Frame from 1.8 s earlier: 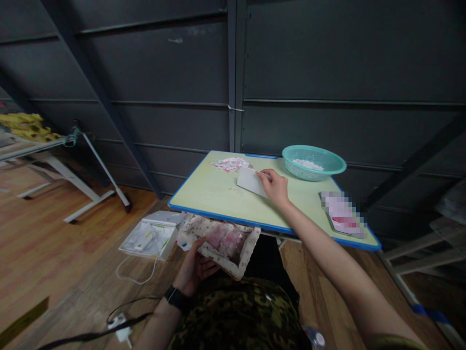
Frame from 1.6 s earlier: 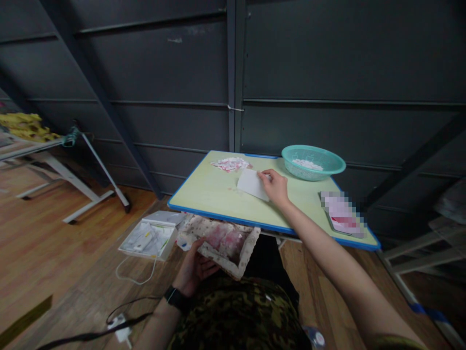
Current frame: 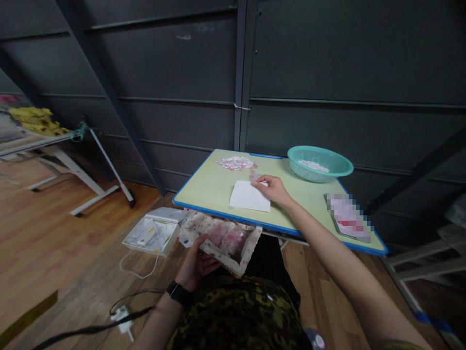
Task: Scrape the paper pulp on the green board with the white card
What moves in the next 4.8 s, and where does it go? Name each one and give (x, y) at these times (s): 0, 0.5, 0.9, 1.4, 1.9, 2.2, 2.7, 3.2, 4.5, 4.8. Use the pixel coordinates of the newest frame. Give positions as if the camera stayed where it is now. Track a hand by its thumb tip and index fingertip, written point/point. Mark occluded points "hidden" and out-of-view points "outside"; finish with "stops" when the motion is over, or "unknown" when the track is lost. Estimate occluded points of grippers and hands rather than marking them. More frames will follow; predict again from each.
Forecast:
white card: (250, 196) (249, 200) (256, 184) (257, 191) (241, 211) (255, 182) (239, 204) (236, 197) (256, 212) (260, 212)
right hand: (254, 183)/(256, 185) (253, 189)/(256, 189) (262, 175)/(267, 177) (262, 180)/(269, 184) (246, 198)/(253, 197) (262, 173)/(266, 177) (244, 193)/(248, 195) (241, 188)/(244, 190) (262, 198)/(265, 202) (264, 198)/(268, 201)

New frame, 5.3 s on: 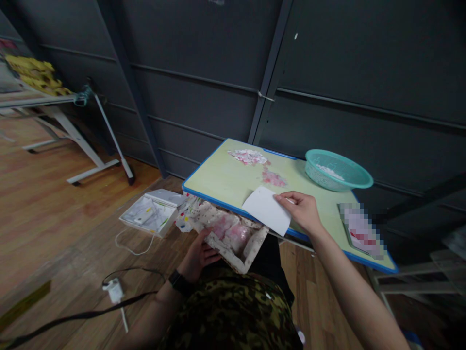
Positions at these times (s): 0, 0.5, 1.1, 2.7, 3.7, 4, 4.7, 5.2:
white card: (267, 210) (267, 213) (310, 203) (278, 176) (267, 177) (271, 174) (336, 183) (271, 175)
speckled plastic pouch with pink contents: (225, 234) (224, 234) (224, 233) (228, 243) stops
small patch of pink pulp bits: (273, 178) (273, 178) (273, 178) (258, 175) (247, 175) (247, 179) (261, 176) (248, 176)
left hand: (210, 232)/(216, 233) (210, 232)/(216, 233) (209, 232)/(213, 232) (216, 246)/(219, 246) stops
right hand: (275, 197)/(277, 201) (276, 198)/(277, 201) (324, 199)/(325, 199) (284, 173)/(284, 170) (273, 177)/(273, 174) (280, 171)/(282, 173) (345, 186)/(348, 189) (280, 171)/(280, 168)

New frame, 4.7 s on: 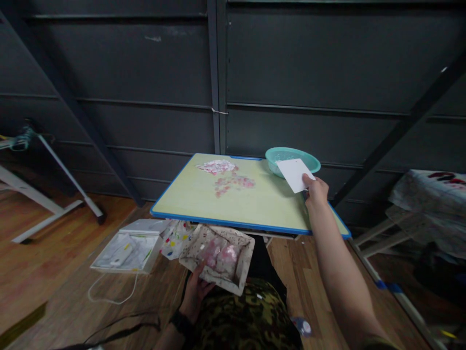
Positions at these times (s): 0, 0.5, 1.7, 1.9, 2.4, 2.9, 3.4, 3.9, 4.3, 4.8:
white card: (295, 174) (240, 180) (238, 190) (237, 190) (237, 193) (239, 199) (236, 190) (239, 192) (234, 205) (234, 207)
speckled plastic pouch with pink contents: (215, 257) (215, 257) (214, 253) (213, 253) (213, 252) (212, 251) stops
small patch of pink pulp bits: (233, 183) (220, 186) (218, 189) (217, 189) (218, 188) (220, 184) stops
left hand: (204, 264)/(207, 261) (204, 264)/(205, 261) (199, 260)/(205, 262) (197, 257)/(202, 259) (195, 254)/(200, 259) (194, 254)/(200, 258) stops
right hand: (302, 175)/(305, 177) (245, 175)/(247, 172) (242, 185)/(244, 180) (242, 186)/(243, 181) (242, 190)/(244, 184) (244, 196)/(250, 190) (243, 187)/(249, 185) (243, 188)/(252, 185) (241, 201)/(248, 195) (241, 203)/(247, 196)

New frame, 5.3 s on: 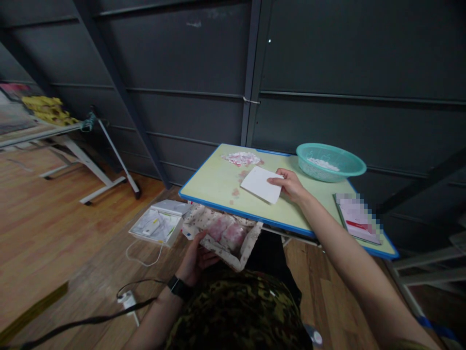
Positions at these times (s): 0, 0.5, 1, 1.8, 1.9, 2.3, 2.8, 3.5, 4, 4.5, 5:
white card: (262, 185) (250, 197) (259, 180) (289, 184) (283, 182) (269, 173) (268, 177) (282, 178) (273, 183) (270, 180) (281, 178)
left hand: (207, 235)/(211, 240) (205, 233)/(210, 239) (206, 234)/(211, 240) (211, 235)/(216, 235) (213, 234)/(217, 236) (215, 236)/(219, 236) (215, 240)/(218, 236) (217, 240)/(220, 240) stops
right hand: (267, 183)/(277, 182) (257, 193)/(265, 190) (269, 173)/(272, 175) (295, 187)/(296, 191) (290, 187)/(291, 192) (275, 173)/(279, 176) (276, 172)/(279, 174) (287, 171)/(289, 172) (280, 175)/(281, 175) (276, 174)/(277, 173) (287, 170)/(290, 173)

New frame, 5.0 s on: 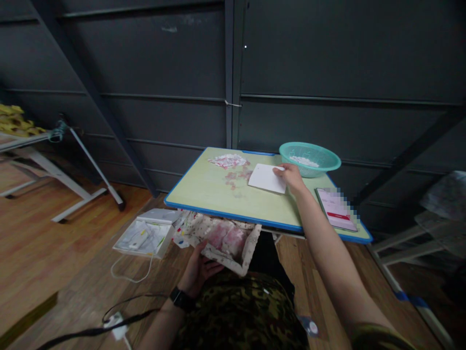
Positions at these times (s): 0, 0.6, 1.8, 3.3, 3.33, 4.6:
white card: (267, 178) (258, 186) (274, 200) (247, 191) (249, 190) (238, 204)
right hand: (272, 170)/(275, 172) (263, 181)/(270, 180) (280, 193)/(286, 196) (253, 186)/(256, 187) (255, 184)/(258, 185) (245, 193)/(249, 193)

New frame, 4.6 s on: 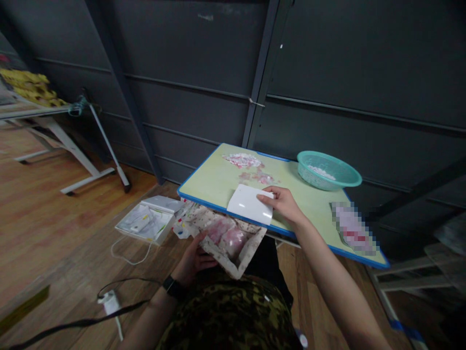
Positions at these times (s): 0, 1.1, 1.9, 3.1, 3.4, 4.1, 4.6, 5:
white card: (250, 205) (273, 185) (269, 186) (272, 196) (283, 193) (264, 183) (257, 182) (251, 179)
small patch of pink pulp bits: (256, 178) (249, 178) (246, 178) (252, 178) (252, 178) (245, 177) (243, 177) hidden
right hand: (260, 195)/(262, 195) (282, 181)/(281, 182) (278, 180)/(277, 180) (283, 190)/(281, 189) (292, 188)/(292, 188) (271, 182)/(270, 180) (267, 181)/(266, 179) (260, 179)/(258, 177)

